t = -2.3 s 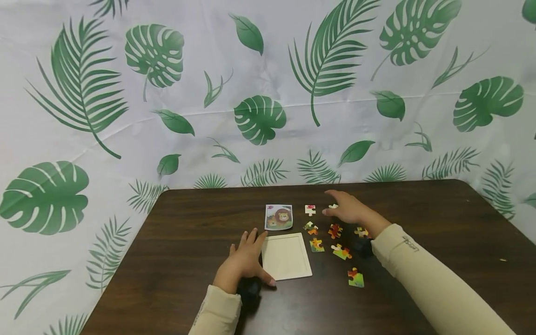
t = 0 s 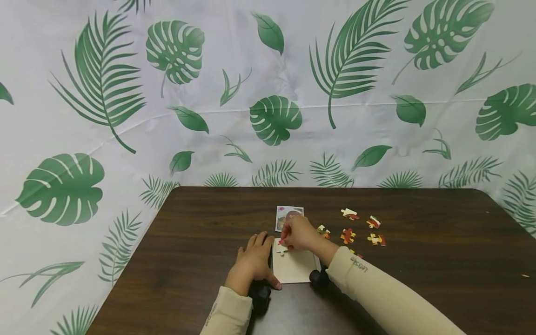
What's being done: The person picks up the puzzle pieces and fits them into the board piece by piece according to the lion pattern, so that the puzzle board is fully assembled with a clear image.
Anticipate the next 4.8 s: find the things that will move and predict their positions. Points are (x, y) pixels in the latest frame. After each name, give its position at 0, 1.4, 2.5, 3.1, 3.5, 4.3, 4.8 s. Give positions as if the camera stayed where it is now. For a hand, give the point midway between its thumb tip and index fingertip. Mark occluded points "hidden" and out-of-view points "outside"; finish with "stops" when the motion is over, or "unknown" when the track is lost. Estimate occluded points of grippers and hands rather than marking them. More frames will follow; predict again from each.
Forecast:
right hand: (285, 242) (284, 243) (283, 246) (283, 239) (323, 211) (353, 211) (352, 213)

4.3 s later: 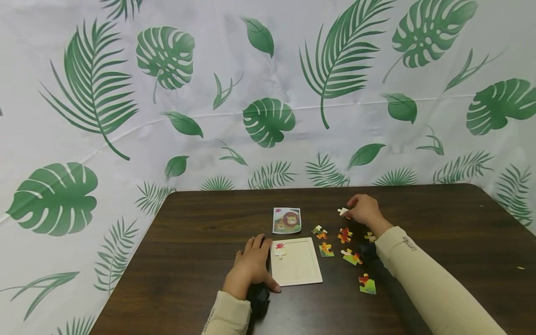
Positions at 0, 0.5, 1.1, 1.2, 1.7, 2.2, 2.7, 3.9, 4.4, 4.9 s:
white and reddish-brown puzzle piece: (345, 212) (345, 212) (345, 210) (345, 210) (325, 212) (292, 232) (291, 247) stops
right hand: (350, 210) (349, 212) (349, 212) (349, 212) (330, 211) (298, 231) (294, 242) stops

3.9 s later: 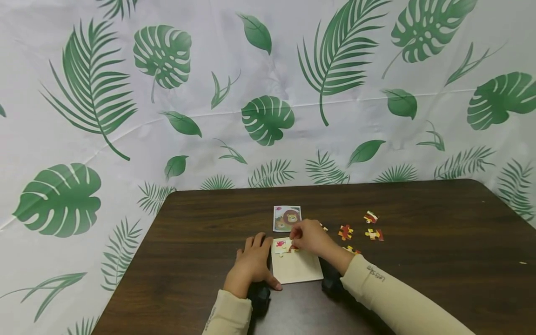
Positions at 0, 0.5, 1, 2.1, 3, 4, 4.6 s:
right hand: (296, 241) (294, 242) (294, 241) (293, 242) (292, 239) (354, 200) (371, 203)

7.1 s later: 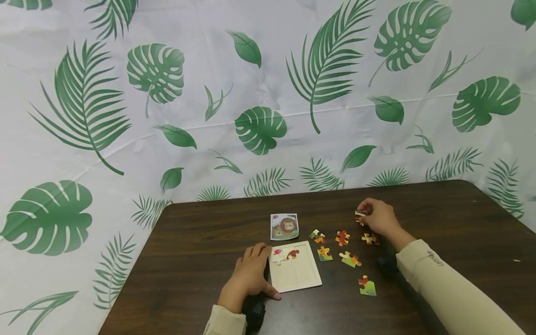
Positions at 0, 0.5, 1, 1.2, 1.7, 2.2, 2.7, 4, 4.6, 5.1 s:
red and yellow puzzle piece with white edge: (362, 217) (343, 218) (325, 223) (322, 224) (313, 231) (304, 243) (302, 251) stops
right hand: (362, 214) (344, 214) (327, 220) (323, 223) (314, 229) (304, 239) (302, 245) stops

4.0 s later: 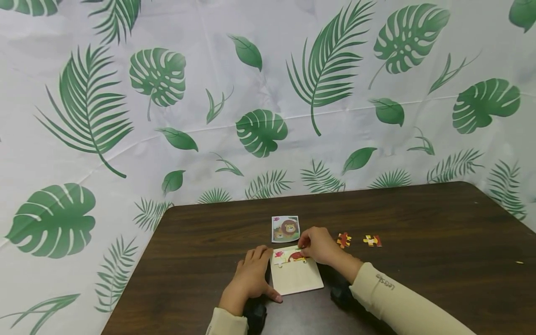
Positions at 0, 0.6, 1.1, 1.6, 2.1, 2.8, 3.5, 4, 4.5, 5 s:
right hand: (302, 250) (303, 251) (303, 247) (316, 229) (321, 230) (320, 237) stops

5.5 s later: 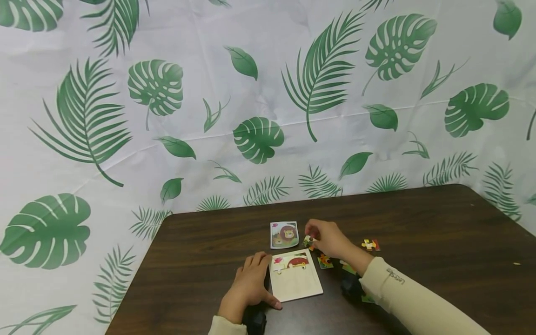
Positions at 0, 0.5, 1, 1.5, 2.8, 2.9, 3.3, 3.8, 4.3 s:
green, white and orange puzzle piece: (309, 243) (304, 246) (297, 251) (292, 260) (282, 272) stops
right hand: (312, 240) (307, 242) (301, 247) (295, 253) (284, 264) stops

